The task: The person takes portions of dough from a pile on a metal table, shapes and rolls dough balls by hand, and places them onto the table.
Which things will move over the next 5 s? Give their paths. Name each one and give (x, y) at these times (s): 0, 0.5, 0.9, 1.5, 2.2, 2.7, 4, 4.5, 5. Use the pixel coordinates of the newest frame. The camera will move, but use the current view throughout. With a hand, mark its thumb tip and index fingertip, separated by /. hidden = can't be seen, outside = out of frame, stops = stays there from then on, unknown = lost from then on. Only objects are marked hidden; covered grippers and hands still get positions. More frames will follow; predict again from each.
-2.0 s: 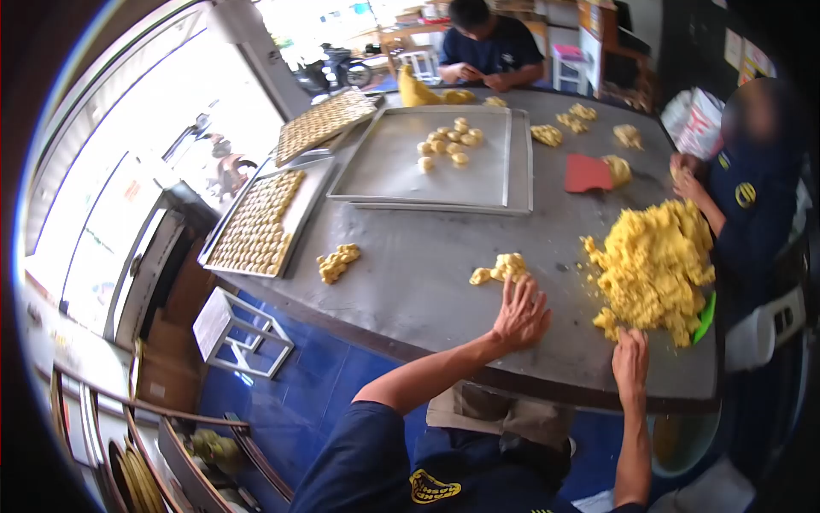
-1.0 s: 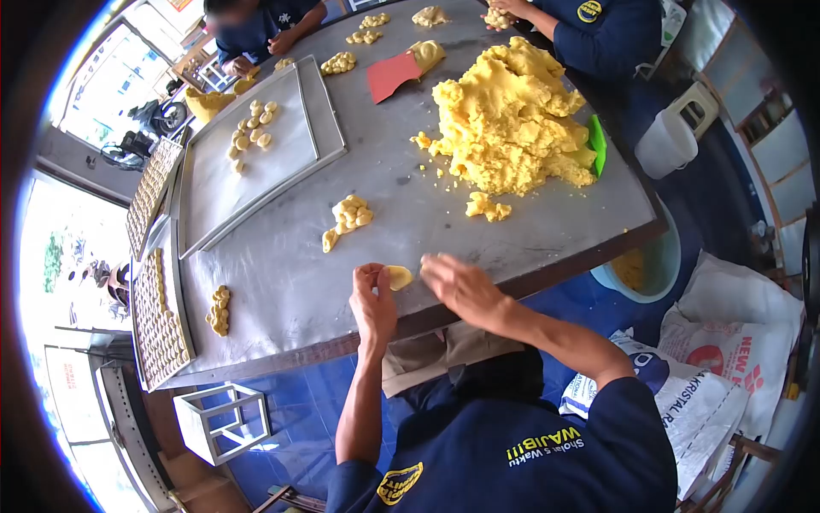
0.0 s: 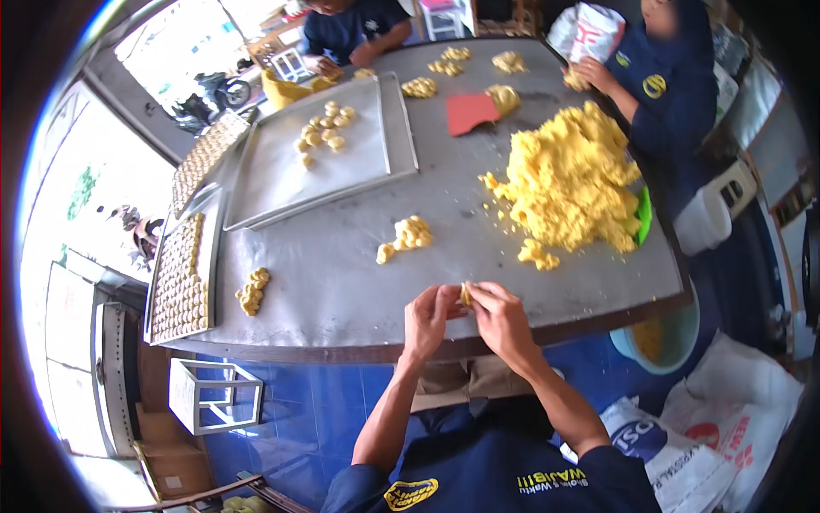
pale dough piece: (464, 295) (451, 307) (456, 310) (445, 307) (432, 305) (391, 273) (364, 134) stops
lump of yellow filling: hidden hidden hidden hidden hidden hidden (531, 263) (545, 272) (559, 267)
left hand: (445, 287)/(459, 288) (467, 312)/(457, 298) (471, 318)/(463, 304) (433, 302)/(436, 302) (429, 253)/(421, 258) (391, 286)/(391, 256) (381, 257)/(383, 249) (410, 307)/(410, 288) (459, 265)/(449, 249)
right hand: (474, 303)/(467, 284) (456, 314)/(451, 304) (457, 310)/(455, 282) (549, 271)/(548, 254) (548, 265)/(548, 253) (549, 266)/(551, 242) (538, 268)/(531, 254) (554, 282)/(546, 260) (557, 262)/(553, 251)

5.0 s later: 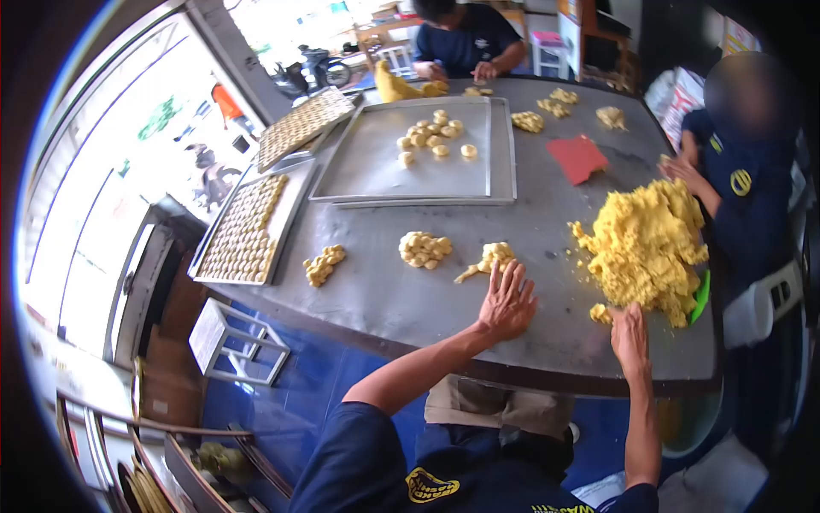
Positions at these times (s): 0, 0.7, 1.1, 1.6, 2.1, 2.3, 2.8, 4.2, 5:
pale dough piece: hidden (488, 320) (502, 322) (505, 332) (522, 341) (522, 333) (498, 312) (389, 166) (389, 166)
lump of yellow filling: (618, 325) (635, 323) (579, 331) (522, 329) hidden hidden hidden hidden hidden
left hand: (533, 299)/(528, 281) (512, 322)/(512, 309) (519, 314)/(518, 310) (529, 335)/(524, 330) (538, 347)/(535, 332) (540, 341)/(534, 333) (524, 315)/(527, 315) (515, 285)/(510, 282) (478, 263)/(475, 255)
right hand: (618, 321)/(616, 310) (636, 333)/(639, 317) (577, 346)/(586, 317) (535, 339)/(532, 325) (529, 337)/(534, 309) (542, 331)/(537, 308) (633, 287)/(653, 267) (610, 330)/(615, 321) (609, 331)/(618, 312)

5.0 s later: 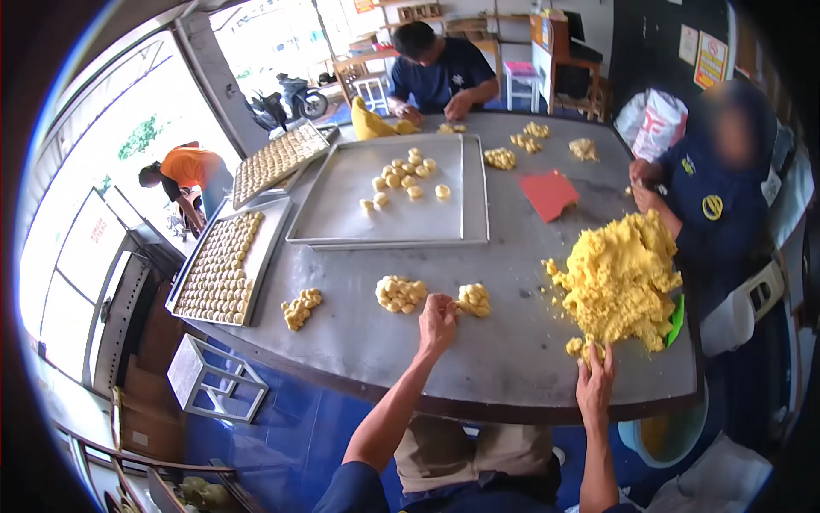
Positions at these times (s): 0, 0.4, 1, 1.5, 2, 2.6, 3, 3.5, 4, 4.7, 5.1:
pale dough piece: (454, 304) (442, 315) (449, 350) (441, 343) hidden hidden hidden hidden hidden (516, 365) (498, 374)
lump of yellow filling: (594, 350) (591, 354) (589, 354) (594, 354) (594, 354) (587, 353) (586, 353) (591, 347) (599, 351) (538, 372) (500, 371)
left hand: (454, 306)/(451, 298) (438, 328)/(437, 310) (449, 355)/(451, 344) (436, 344)/(436, 337) (439, 347)/(442, 336) (470, 377)/(469, 363) (483, 338)/(483, 308) (483, 346)/(487, 321) (471, 345)/(467, 329) (508, 356)/(515, 355) (508, 375)/(504, 370)
right hand: (586, 363)/(594, 345) (584, 366)/(591, 347) (583, 364)/(590, 345) (582, 363)/(589, 346) (582, 366)/(588, 350) (584, 369)/(591, 349) (584, 368)/(587, 348) (591, 359)/(595, 341) (598, 357)/(598, 342) (540, 384)/(543, 365) (511, 385)/(509, 367)

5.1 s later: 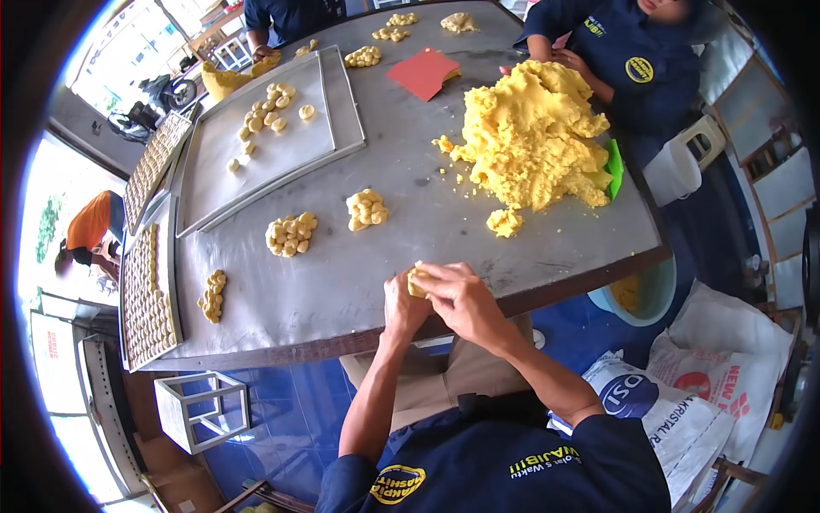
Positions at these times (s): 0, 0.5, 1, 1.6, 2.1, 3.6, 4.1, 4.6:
pale dough piece: (416, 282) (426, 287) (421, 283) (426, 285) hidden (307, 221) (260, 129) (260, 129)
pale dough piece: hidden hidden hidden hidden hidden hidden (361, 221) (338, 230)
left hand: (432, 278)/(426, 274) (442, 287)/(434, 276) (448, 281)/(430, 278) (448, 287)/(436, 276) (425, 269)/(431, 286) (307, 254)/(285, 235) (370, 221)/(358, 219) (328, 228)/(334, 222)
right hand: (434, 291)/(422, 272) (437, 287)/(425, 250) (515, 227)/(511, 214) (448, 278)/(438, 251) (509, 238)/(516, 213) (510, 230)/(507, 205) (513, 246)/(507, 220) (525, 233)/(520, 209)

